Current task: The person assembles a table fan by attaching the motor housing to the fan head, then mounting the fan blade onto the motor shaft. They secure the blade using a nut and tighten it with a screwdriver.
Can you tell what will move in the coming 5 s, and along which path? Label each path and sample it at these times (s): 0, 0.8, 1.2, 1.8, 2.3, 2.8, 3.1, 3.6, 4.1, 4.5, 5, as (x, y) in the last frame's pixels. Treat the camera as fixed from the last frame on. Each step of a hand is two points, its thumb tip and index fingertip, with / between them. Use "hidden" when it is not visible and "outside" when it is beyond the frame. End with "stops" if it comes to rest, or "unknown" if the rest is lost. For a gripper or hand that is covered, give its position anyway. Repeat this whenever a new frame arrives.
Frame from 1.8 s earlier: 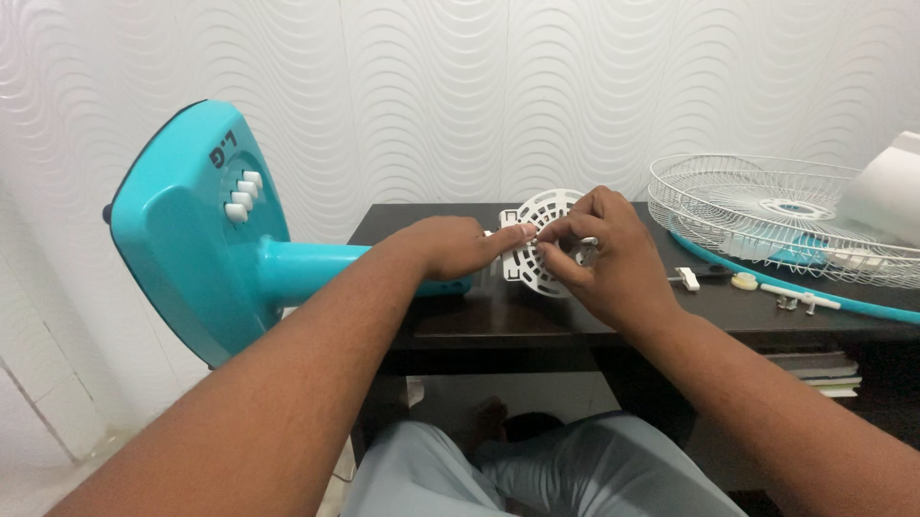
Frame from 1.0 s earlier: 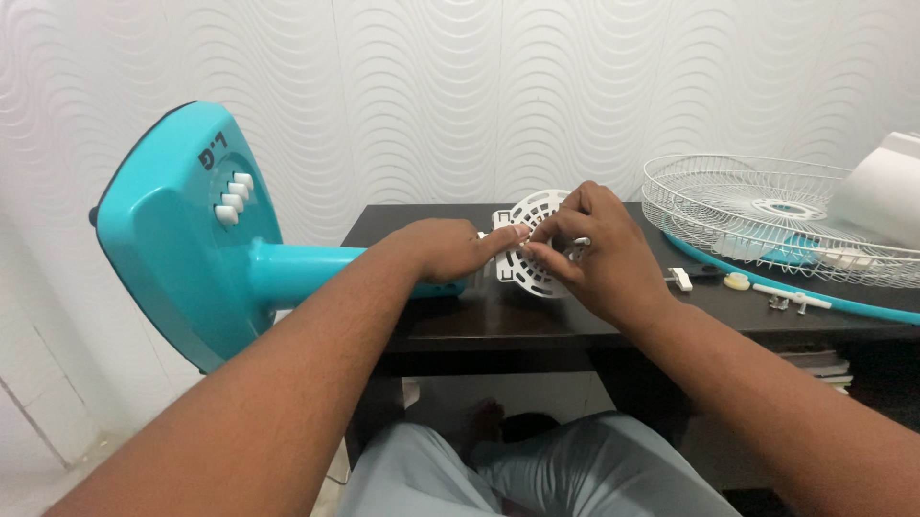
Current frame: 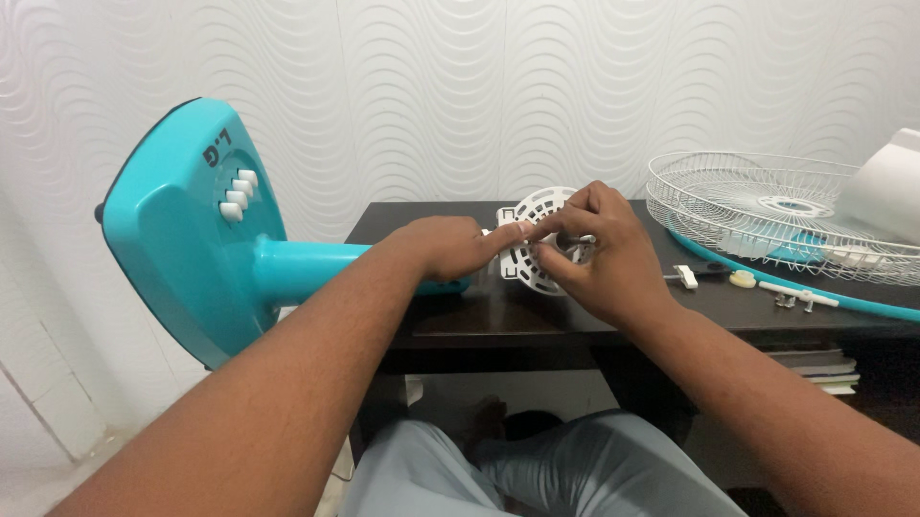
left hand: (523, 229)/(472, 277) (528, 226)/(478, 269) (527, 224)/(478, 269) (527, 226)/(480, 268) (529, 225)/(480, 261) (530, 227)/(477, 264) (527, 226)/(477, 274) (530, 231)/(485, 260) (531, 227)/(481, 266) (530, 226)/(481, 266) (530, 225)/(484, 259)

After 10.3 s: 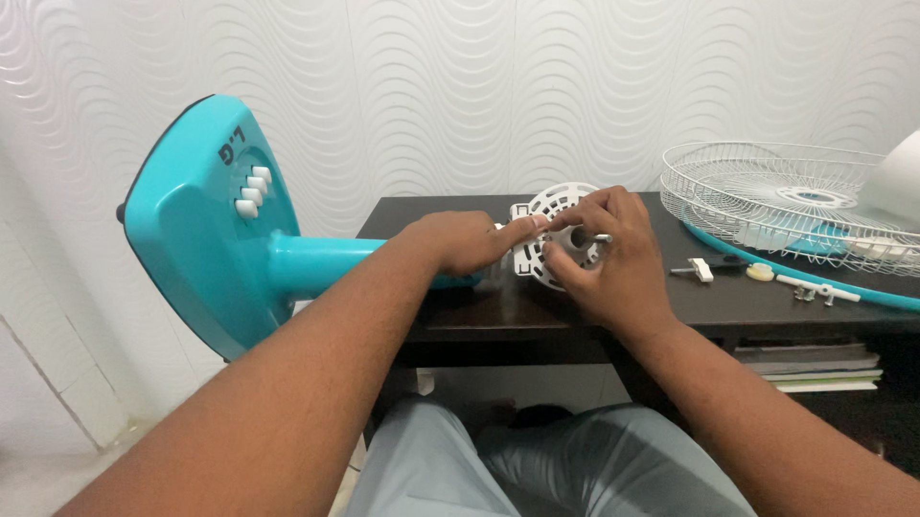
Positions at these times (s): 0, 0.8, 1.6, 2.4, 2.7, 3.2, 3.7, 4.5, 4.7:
left hand: (543, 222)/(489, 258) (542, 223)/(488, 262) (544, 224)/(487, 263) (544, 223)/(487, 262) (542, 222)/(486, 263) (540, 223)/(480, 274) (543, 222)/(486, 262) stops

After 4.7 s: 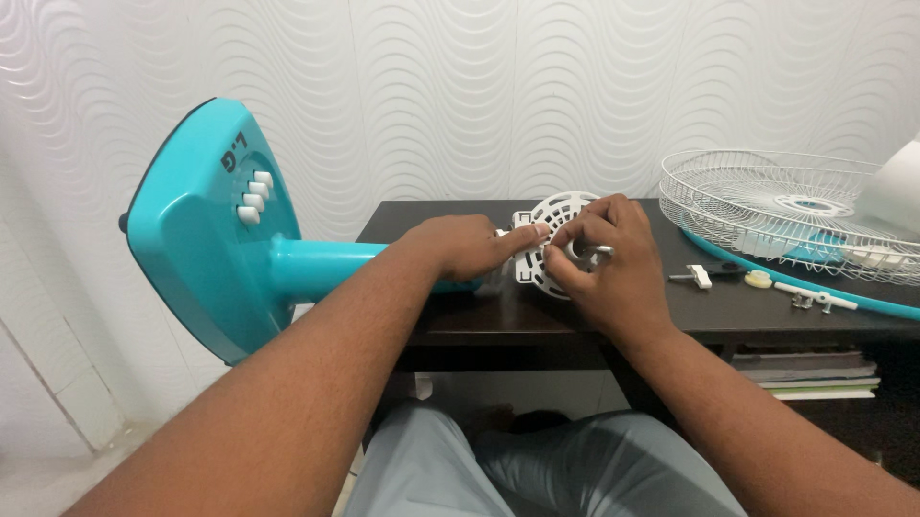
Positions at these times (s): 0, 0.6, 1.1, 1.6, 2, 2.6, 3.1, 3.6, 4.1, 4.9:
right hand: (551, 251)/(565, 249) (554, 254)/(562, 240) (555, 255)/(561, 241) (555, 257)/(561, 248) (554, 256)/(564, 243) (551, 251)/(562, 243) (556, 254)/(564, 246) (553, 254)/(564, 248) (554, 252)/(566, 249) (618, 351)/(641, 298)

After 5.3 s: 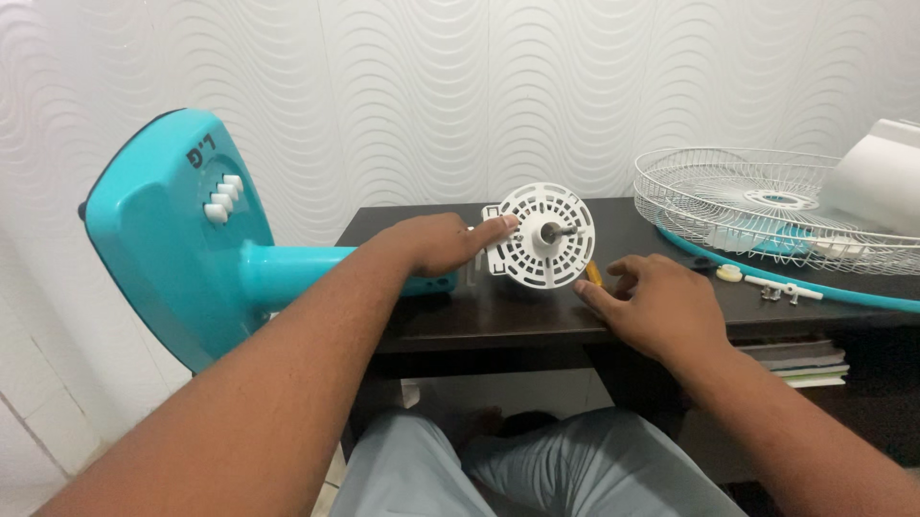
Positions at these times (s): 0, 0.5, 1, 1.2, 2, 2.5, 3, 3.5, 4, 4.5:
yellow-handled screwdriver: (591, 269) (630, 250) (640, 212) (613, 214) (554, 244) (546, 238) (549, 228) stops
right hand: (579, 290)/(618, 277) (667, 257)/(671, 261) (712, 200)/(711, 193) (667, 194)/(658, 187) (565, 257)/(571, 232) (557, 253)/(563, 232) (557, 241)/(578, 207) (562, 246)/(577, 214) (555, 238)/(591, 210) (564, 247)/(579, 206)

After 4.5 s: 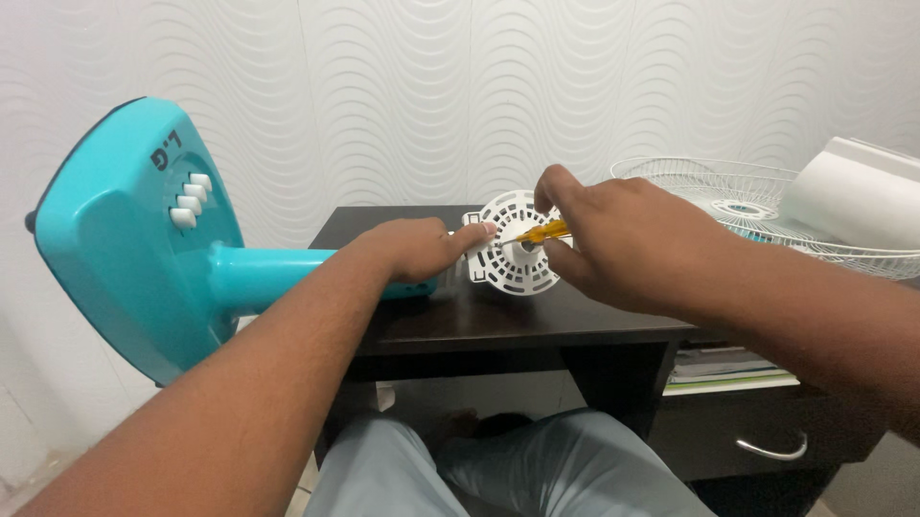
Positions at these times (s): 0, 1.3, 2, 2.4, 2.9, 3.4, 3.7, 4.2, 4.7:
yellow-handled screwdriver: (536, 234) (531, 234) (599, 239) (595, 241) (595, 243) (594, 245) (588, 243) (592, 261) (587, 260)
right hand: (546, 252)/(561, 213) (538, 232)/(563, 228) (607, 255)/(602, 235) (603, 261)/(602, 241) (597, 254)/(610, 242) (590, 247)/(610, 245) (584, 253)/(614, 244) (607, 255)/(623, 270) (595, 256)/(627, 274)

